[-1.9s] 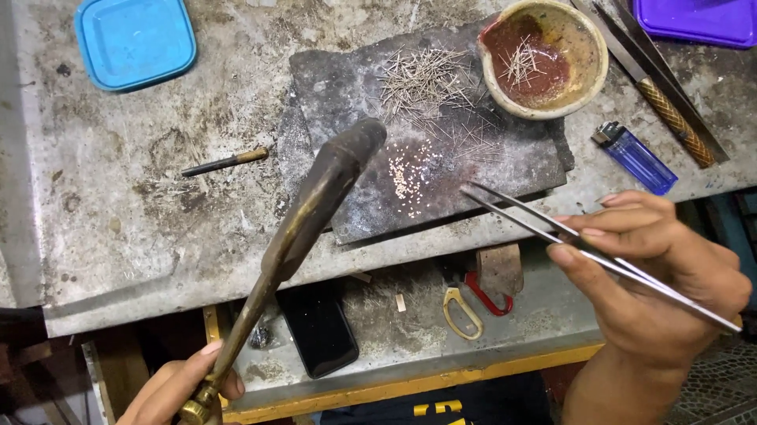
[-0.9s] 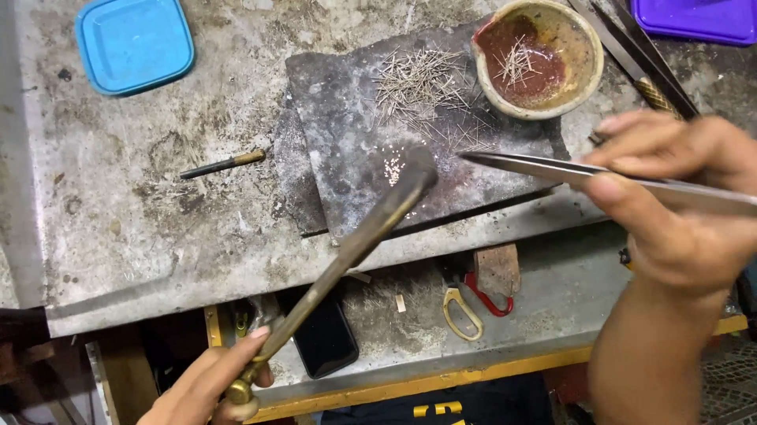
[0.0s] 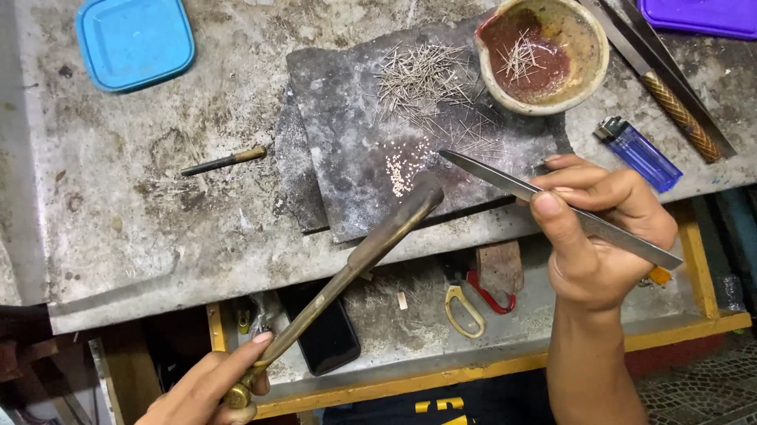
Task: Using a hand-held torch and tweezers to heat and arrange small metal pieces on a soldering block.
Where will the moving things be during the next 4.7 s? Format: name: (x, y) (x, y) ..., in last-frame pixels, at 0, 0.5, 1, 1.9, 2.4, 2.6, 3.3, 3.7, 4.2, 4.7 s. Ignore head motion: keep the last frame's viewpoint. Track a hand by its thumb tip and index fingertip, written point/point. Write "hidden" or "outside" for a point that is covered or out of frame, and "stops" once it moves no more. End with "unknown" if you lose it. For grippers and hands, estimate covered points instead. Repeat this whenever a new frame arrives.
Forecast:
brass hand-held torch: (343, 277) (341, 272) (342, 270) (344, 269) (311, 263) (295, 261) (295, 259) (314, 265) (342, 274) (352, 267)
long steel tweezers: (561, 208) (556, 208) (555, 209) (554, 209) (653, 143) (651, 167) (607, 181) (609, 181) (573, 201) (564, 204)
left hand: (248, 412)/(272, 336) (243, 399)/(274, 329) (234, 393)/(275, 328) (236, 395)/(278, 327) (235, 405)/(242, 335) (241, 414)/(233, 331) (238, 408)/(232, 333) (235, 402)/(245, 337) (262, 409)/(273, 329) (246, 373)/(286, 324)
right hand: (545, 191)/(566, 204) (539, 192)/(560, 204) (538, 192)/(562, 209) (537, 194)/(561, 208) (629, 115)/(668, 135) (623, 160)/(679, 162) (578, 151)/(605, 179) (595, 160)/(622, 184) (559, 184)/(587, 203) (548, 187)/(577, 206)

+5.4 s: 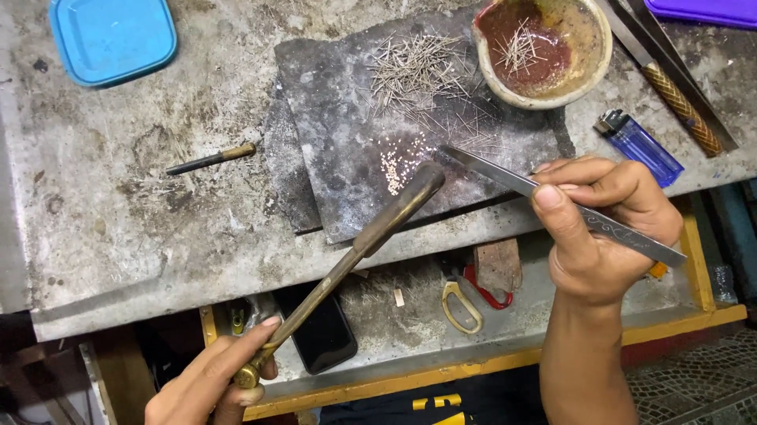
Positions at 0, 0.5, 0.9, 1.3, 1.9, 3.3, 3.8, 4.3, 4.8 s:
brass hand-held torch: (348, 262) (331, 262) (287, 260) (281, 257) (283, 258) (337, 277) (339, 274) (339, 273) (325, 269)
long steel tweezers: (562, 203) (580, 196) (660, 158) (616, 181) (620, 137) (564, 201) (564, 203) (561, 203) (611, 182)
left hand: (246, 379)/(277, 323) (240, 401)/(272, 331) outside/(218, 338) (224, 416)/(219, 338) (222, 413)/(215, 338) (232, 387)/(268, 338) (233, 380)/(270, 335) (225, 389)/(270, 335) (239, 422)/(263, 337)
right hand: (546, 185)/(577, 203) (571, 180)/(593, 194) (656, 145)/(697, 155) (572, 183)/(620, 175) (553, 103)/(593, 134) (547, 189)/(572, 195) (547, 190)/(569, 196) (543, 190)/(568, 197) (609, 173)/(624, 186)

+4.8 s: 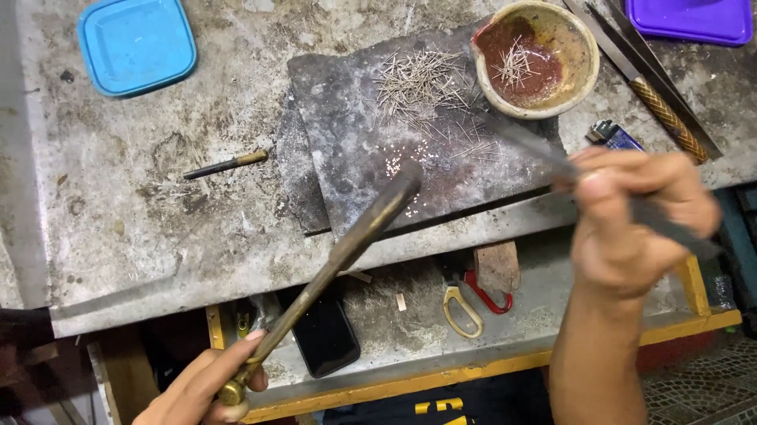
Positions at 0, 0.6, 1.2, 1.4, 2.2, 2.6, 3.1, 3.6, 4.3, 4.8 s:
brass hand-held torch: (331, 270) (298, 260) (302, 263) (317, 260) (348, 264) (353, 257) (359, 246) (360, 242) (363, 241) (301, 246)
long steel tweezers: (601, 185) (633, 189) (620, 118) (616, 107) (603, 212) (581, 190) (566, 190) (564, 192) (563, 193) (667, 140)
left hand: (248, 417)/(272, 334) (225, 406)/(234, 339) (223, 415)/(236, 344) (224, 409)/(257, 340) (252, 390)/(280, 325) (262, 364)/(286, 315) (265, 358)/(288, 304) (268, 351)/(290, 298) (267, 340)/(294, 298) (227, 404)/(241, 326)
right hand: (599, 176)/(613, 188) (600, 196)/(646, 178) (546, 159)/(555, 116) (532, 156)/(544, 116) (581, 198)/(607, 202) (563, 172)/(584, 184) (549, 171)/(569, 185) (547, 172)/(567, 186) (546, 174)/(568, 187) (654, 102)/(678, 129)

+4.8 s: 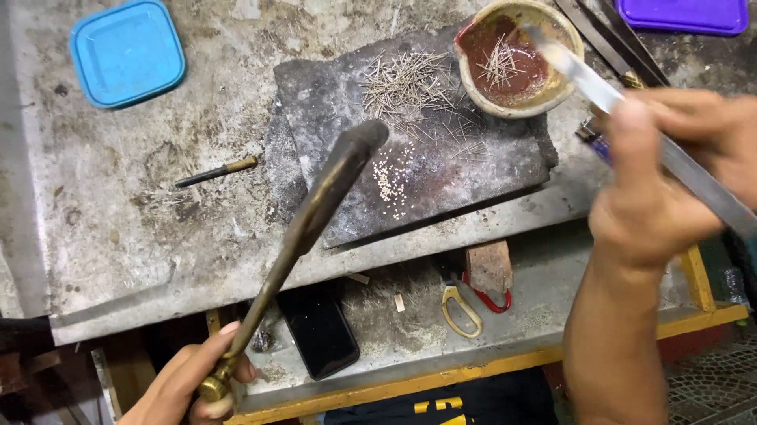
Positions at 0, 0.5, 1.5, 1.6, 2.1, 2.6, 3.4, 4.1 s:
brass hand-held torch: (293, 248) (279, 248) (329, 254) (335, 255) (342, 253) (332, 261) (337, 265) (347, 248)
long steel tweezers: (648, 135) (548, 207) (595, 221) (597, 226) (584, 231) (601, 206) (564, 172) (559, 175)
left hand: (222, 405)/(235, 328) (214, 398)/(218, 335) (238, 366)/(266, 321) (240, 365)/(270, 320) (250, 376)/(275, 315) (240, 379)/(266, 328) (233, 386)/(270, 329) (255, 357)/(280, 305)
right hand: (634, 96)/(659, 123) (497, 179)/(535, 185) (569, 206)/(605, 220) (578, 214)/(606, 223) (563, 225)/(594, 228) (584, 193)/(606, 202) (541, 162)/(570, 165) (533, 162)/(560, 166)

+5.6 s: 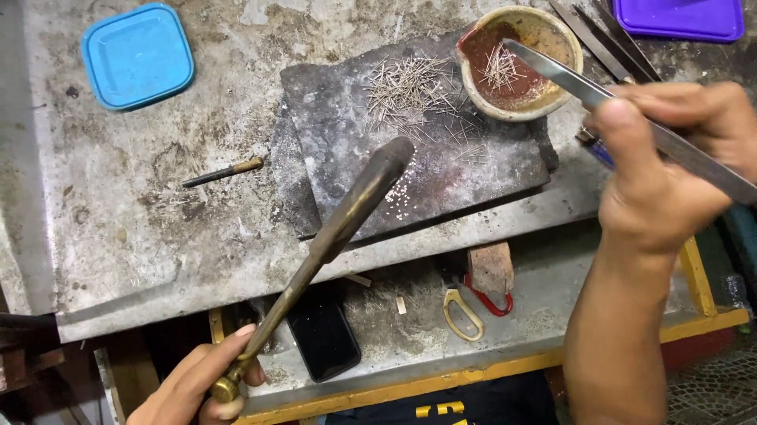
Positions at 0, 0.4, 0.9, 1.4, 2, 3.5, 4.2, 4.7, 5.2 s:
brass hand-held torch: (318, 256) (315, 259) (318, 259) (319, 259) (321, 260) (355, 257) (361, 246) (365, 240) (352, 248)
long steel tweezers: (636, 122) (652, 143) (630, 194) (625, 171) (571, 196) (574, 177) (567, 178) (563, 179) (575, 175)
left hand: (232, 404)/(256, 334) (233, 409)/(257, 337) (233, 408)/(258, 339) (229, 404)/(260, 337) (233, 403)/(263, 338) (261, 366)/(286, 315) (269, 355)/(291, 303) (277, 344)/(298, 297) (258, 358)/(285, 310)
right hand: (615, 96)/(651, 113) (619, 124)/(655, 130) (598, 196)/(646, 183) (570, 157)/(615, 156) (517, 164)/(560, 181) (554, 158)/(575, 169) (541, 162)/(565, 169) (537, 162)/(562, 171) (553, 161)/(571, 169)

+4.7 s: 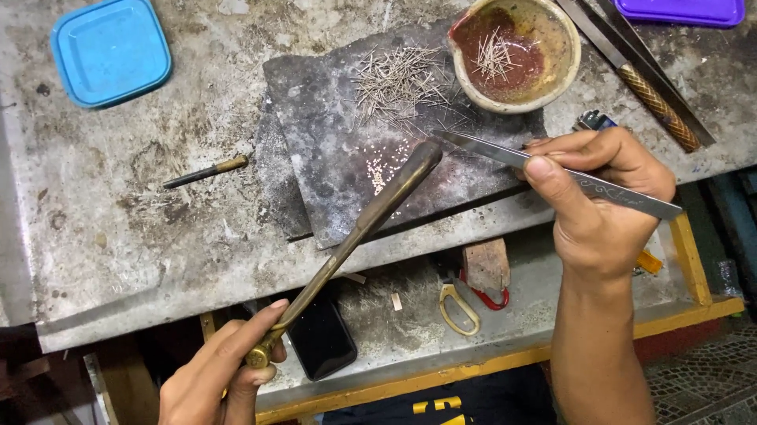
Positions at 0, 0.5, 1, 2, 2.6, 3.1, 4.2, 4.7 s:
brass hand-held torch: (352, 240) (339, 248) (344, 249) (353, 239) (282, 238) (270, 242) (347, 249) (336, 250)
long steel tweezers: (557, 172) (570, 168) (567, 161) (559, 167) (576, 161) (609, 181) (593, 218) (576, 214)
left hand: (262, 352)/(283, 301) (242, 367)/(271, 315) (248, 357)/(277, 311) (264, 348)/(284, 299) (214, 332)/(240, 392) (207, 405)/(214, 330) (248, 361)/(277, 312) (246, 376)/(267, 316)
right hand: (530, 155)/(556, 163) (546, 154)/(565, 162) (539, 144)/(564, 151) (534, 151)/(564, 159) (556, 144)/(577, 157) (568, 172)/(622, 166) (577, 201)/(609, 209) (557, 198)/(584, 209)

